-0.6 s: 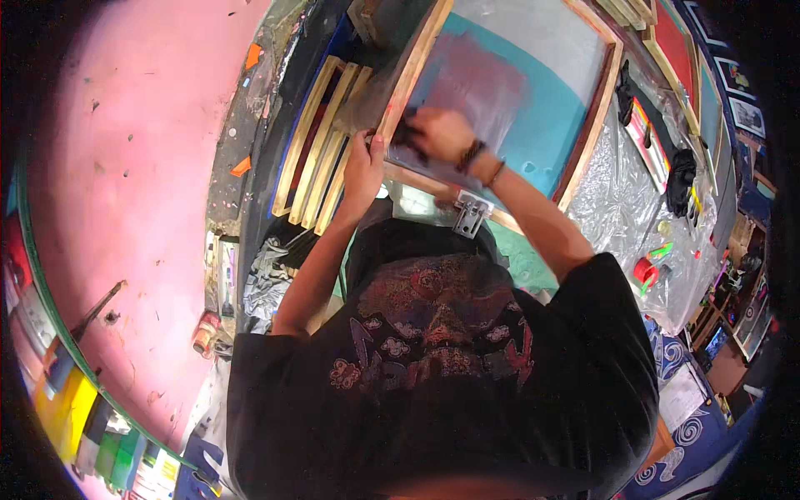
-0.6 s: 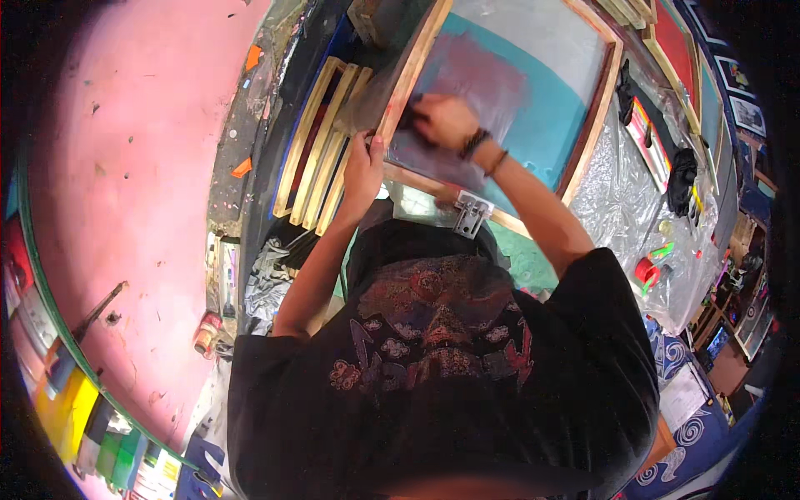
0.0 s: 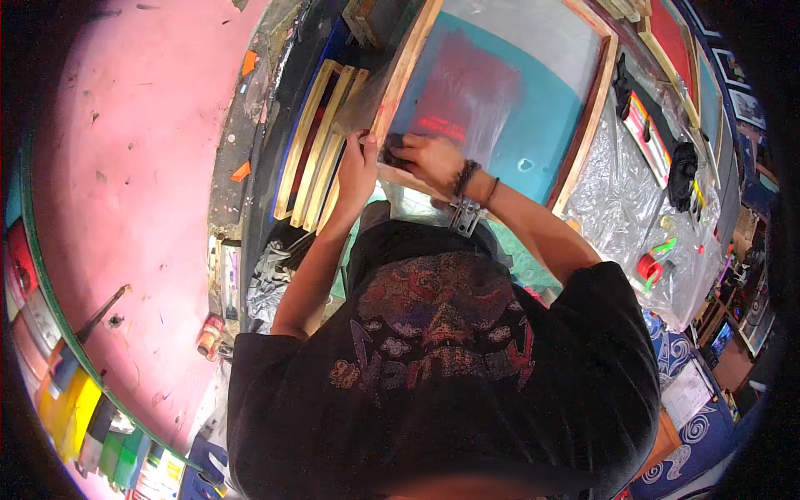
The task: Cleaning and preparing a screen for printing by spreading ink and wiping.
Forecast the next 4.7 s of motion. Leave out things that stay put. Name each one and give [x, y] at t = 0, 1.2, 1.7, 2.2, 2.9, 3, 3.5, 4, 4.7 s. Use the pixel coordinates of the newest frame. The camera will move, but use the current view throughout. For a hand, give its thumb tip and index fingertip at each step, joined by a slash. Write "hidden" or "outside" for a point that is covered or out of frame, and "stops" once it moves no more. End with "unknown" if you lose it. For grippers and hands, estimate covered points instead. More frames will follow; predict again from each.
dark wiping rag: [398, 151] [486, 87] [436, 46] [437, 81] [413, 151] [433, 104] [459, 92] [486, 84] [451, 157]
right hand: [409, 154]/[399, 142] [494, 69]/[506, 69] [448, 40]/[457, 40] [450, 83]/[450, 75] [424, 154]/[411, 145] [447, 109]/[441, 99] [462, 98]/[459, 90] [474, 94]/[472, 81] [465, 153]/[453, 143]

